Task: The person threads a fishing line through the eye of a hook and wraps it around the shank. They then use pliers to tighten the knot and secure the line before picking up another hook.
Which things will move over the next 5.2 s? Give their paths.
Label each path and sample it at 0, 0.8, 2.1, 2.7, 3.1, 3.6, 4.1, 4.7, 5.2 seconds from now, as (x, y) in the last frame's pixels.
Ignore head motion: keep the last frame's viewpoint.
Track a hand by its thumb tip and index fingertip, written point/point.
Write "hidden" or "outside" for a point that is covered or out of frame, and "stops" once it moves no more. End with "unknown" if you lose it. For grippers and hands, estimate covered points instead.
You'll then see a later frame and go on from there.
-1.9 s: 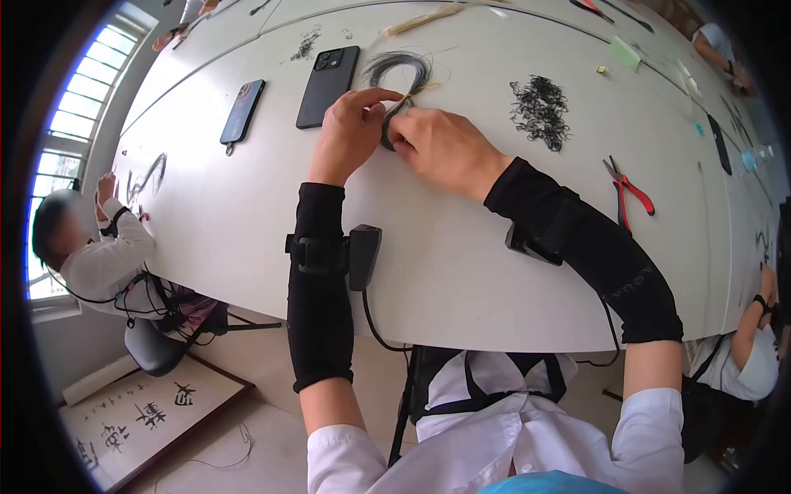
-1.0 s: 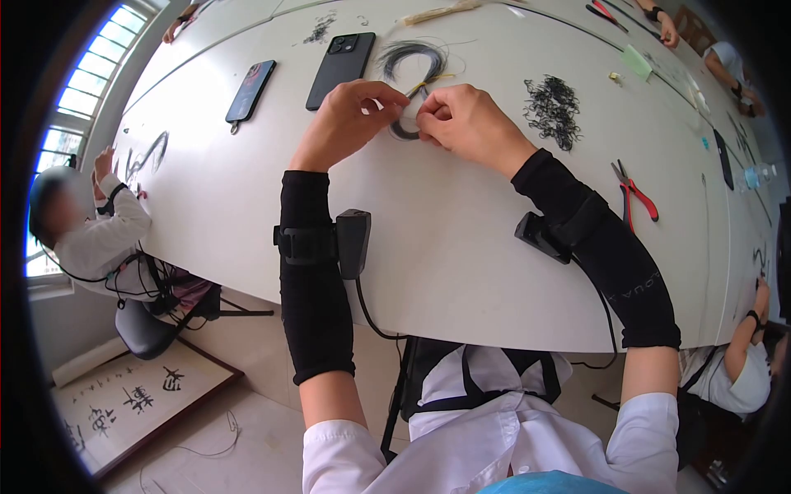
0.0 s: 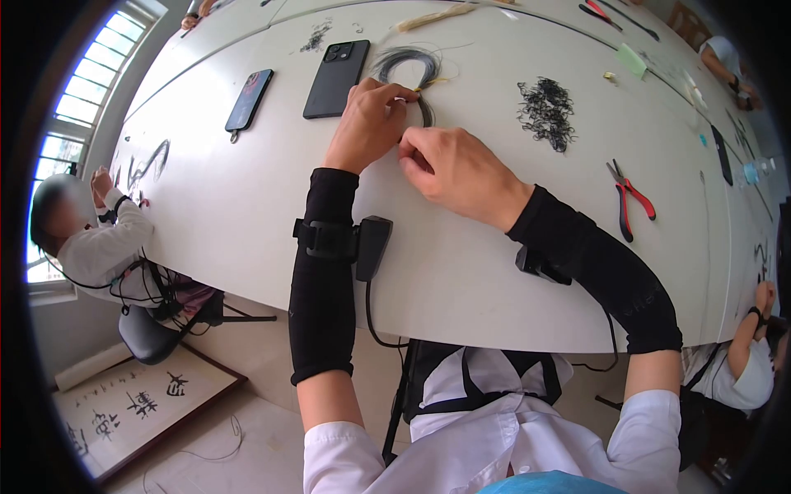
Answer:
thin strand of fishing line: (403, 138) (551, 229) (607, 177) (613, 192) (616, 191) (608, 190) stops
small black fishing hook: hidden hidden hidden hidden (531, 119) (540, 115) (583, 119) (584, 126) (589, 121)
left hand: (398, 102)/(412, 95) (391, 86)/(396, 74) (535, 83)/(543, 99) (594, 173)/(590, 174) (524, 120)/(530, 111) (538, 112)/(531, 111) (583, 114)/(576, 124) (582, 120)/(575, 132) (585, 116)/(584, 123)
right hand: (409, 158)/(418, 159) (638, 184)/(627, 186) (615, 174)/(618, 168) (620, 124)/(604, 132) (618, 125)/(604, 135) (606, 128)/(592, 139) (596, 125)/(581, 134) (598, 125)/(587, 141) (602, 123)/(589, 131)

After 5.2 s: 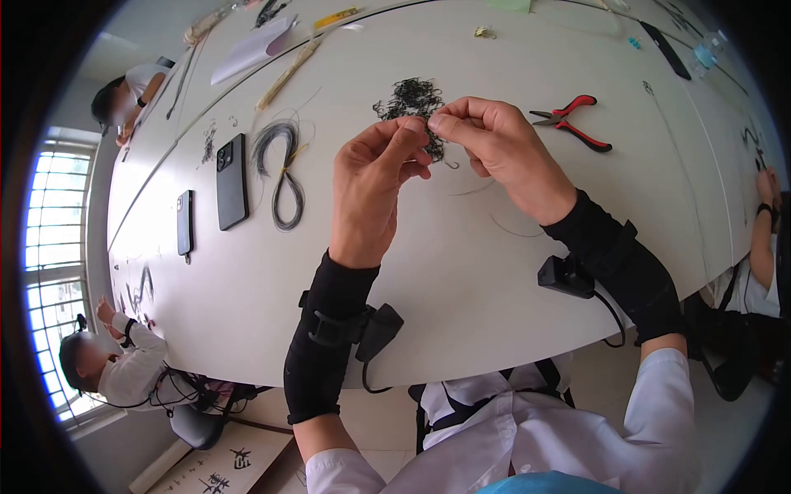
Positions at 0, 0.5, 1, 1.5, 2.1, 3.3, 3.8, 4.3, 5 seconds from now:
thin strand of fishing line: (477, 191) (466, 190) (480, 191) (474, 193) (473, 193) (472, 210) (473, 210) (487, 203) (467, 172)
small black fishing hook: (428, 123) (423, 127) (426, 123) (425, 127) (420, 126) (430, 134) (411, 124) (395, 153) (421, 163)
left hand: (415, 125)/(426, 128) (412, 129)/(430, 126) (410, 125)/(425, 123) (411, 125)/(428, 124) (415, 120)/(422, 129) (430, 139)/(432, 146) (396, 122)/(415, 136) (384, 149)/(390, 159) (407, 163)/(404, 155)
right hand: (439, 119)/(437, 133) (438, 124)/(435, 130) (436, 123)/(435, 136) (434, 134)/(431, 147) (433, 136)/(434, 144) (436, 129)/(435, 124) (432, 146)/(432, 153) (454, 103)/(432, 134) (498, 111)/(468, 114)

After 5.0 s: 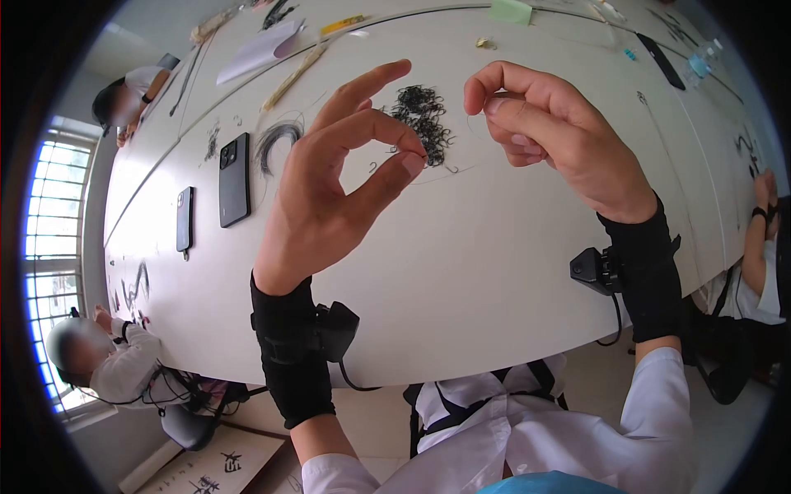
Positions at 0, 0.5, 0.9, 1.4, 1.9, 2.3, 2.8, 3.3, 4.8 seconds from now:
thin strand of fishing line: (467, 169) (476, 168) (456, 176) (457, 177) (454, 180) (454, 181) (455, 185) stops
small black fishing hook: (425, 161) (426, 148) (436, 156) (427, 147) (433, 151) stops
left hand: (412, 160)/(410, 153) (412, 156)/(412, 148) (418, 160)/(419, 152) (415, 152)/(408, 145) (418, 160)/(414, 154) (421, 160)/(416, 150) (421, 163)/(421, 158) (424, 157)/(421, 146) (422, 159)/(426, 148)
right hand: (496, 114)/(469, 117) (502, 127)/(484, 99) (445, 155)/(445, 156) (449, 136)/(455, 143) (449, 148)/(456, 145) (451, 154)/(460, 149) (441, 154)/(451, 155) (443, 142)/(449, 155) (443, 151)/(448, 156)

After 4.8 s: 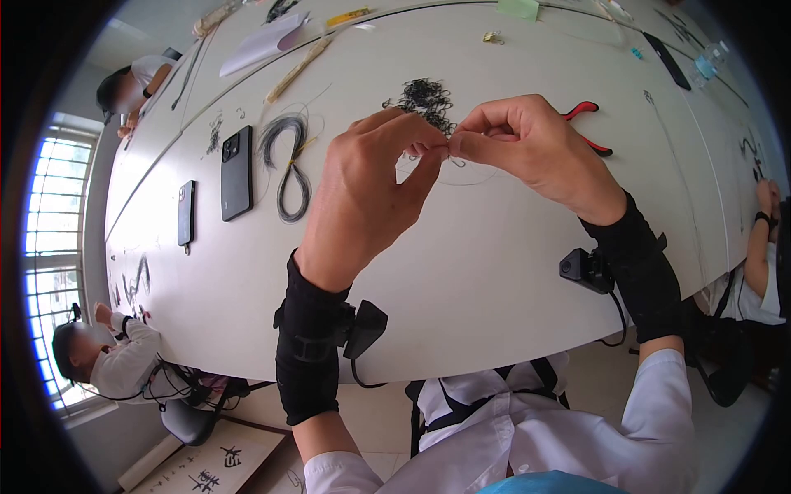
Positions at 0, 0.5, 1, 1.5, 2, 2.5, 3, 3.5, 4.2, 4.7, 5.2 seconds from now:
thin strand of fishing line: (470, 184) (482, 185) (471, 186) (489, 187) (489, 189) (467, 186) (483, 191) (496, 192) (484, 196) (491, 200) (492, 200)
small black fishing hook: (449, 143) (453, 140) (438, 130) (464, 146) (457, 133) (438, 121) (456, 127) (466, 132) (444, 119) (465, 137) (452, 120)
left hand: (432, 152)/(436, 141) (434, 153)/(440, 140) (424, 142)/(423, 131) (446, 160)/(446, 151) (440, 151)/(443, 136) (423, 125)/(416, 112) (443, 137)/(440, 131) (450, 142)/(444, 138) (432, 127)/(424, 121) (450, 146)/(446, 137) (438, 132)/(431, 124)
right hand: (453, 144)/(457, 150) (465, 125)/(463, 131) (457, 140)/(465, 136) (465, 126)/(468, 132) (464, 120)/(458, 129) (456, 144)/(461, 137) (468, 134)/(471, 125) (472, 119)/(472, 124) (453, 136)/(454, 139) (470, 125)/(474, 119) (462, 130)/(463, 127)

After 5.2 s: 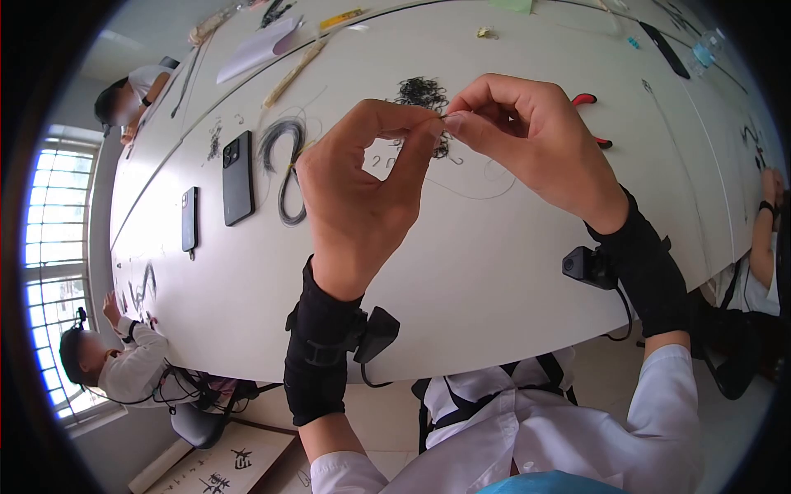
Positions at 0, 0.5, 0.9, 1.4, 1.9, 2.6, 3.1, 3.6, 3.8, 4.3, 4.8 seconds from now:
thin strand of fishing line: (487, 198) (487, 200) (492, 202) (487, 203) (503, 202) (498, 183) (466, 188) (465, 192) (467, 195) (461, 196) (461, 197)
small black fishing hook: (442, 119) (457, 132) (448, 120) (456, 130) (454, 124) (430, 114) stops
left hand: (429, 131)/(422, 123) (441, 142)/(439, 136) (435, 134)/(431, 127) (443, 140)/(437, 133) (441, 135)/(435, 130) (424, 123)/(412, 115) (421, 120)/(410, 111) stops
right hand: (454, 128)/(455, 125) (465, 123)/(470, 118) (454, 123)/(456, 123) (467, 123)/(468, 119) (451, 124)/(457, 130) (694, 52)/(624, 39) (444, 124)/(430, 128) (440, 126)/(436, 124) (444, 117)/(439, 112) (449, 126)/(440, 128) (445, 125)/(444, 109)

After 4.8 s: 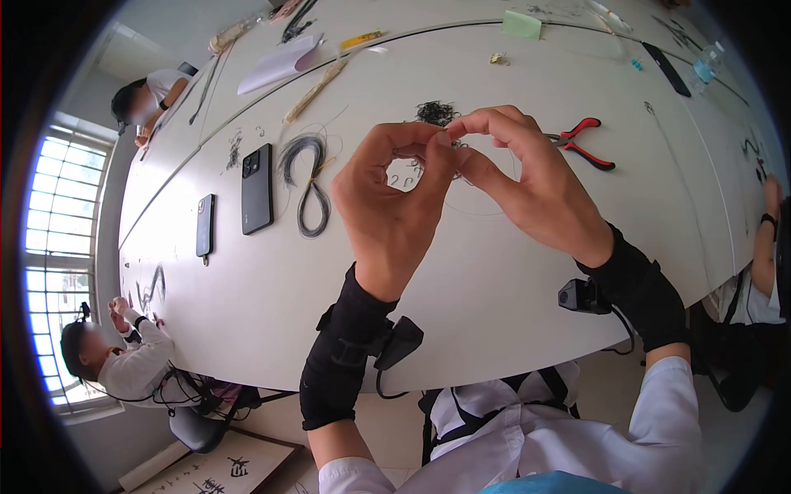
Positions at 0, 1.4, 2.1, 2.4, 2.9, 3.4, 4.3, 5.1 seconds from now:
thin strand of fishing line: (476, 214) (476, 205) (468, 208) (469, 202) (469, 204) (475, 206) (467, 195) (481, 170)
small black fishing hook: (449, 135) (451, 139) (454, 140) (453, 138) (453, 136) (460, 138) (455, 142) (480, 157)
left hand: (443, 140)/(434, 136) (441, 141)/(435, 137) (446, 143)/(439, 140) (446, 141)/(440, 139) (444, 143)/(437, 139) (453, 148)/(448, 142) (449, 149)/(439, 145) (465, 169)/(465, 158)
right hand: (463, 150)/(462, 135) (464, 148)/(454, 147) (465, 141)/(460, 146) (466, 147)/(460, 149) (467, 150)/(463, 140) (469, 136)/(466, 144) (465, 148)/(461, 153) (476, 140)/(476, 140)

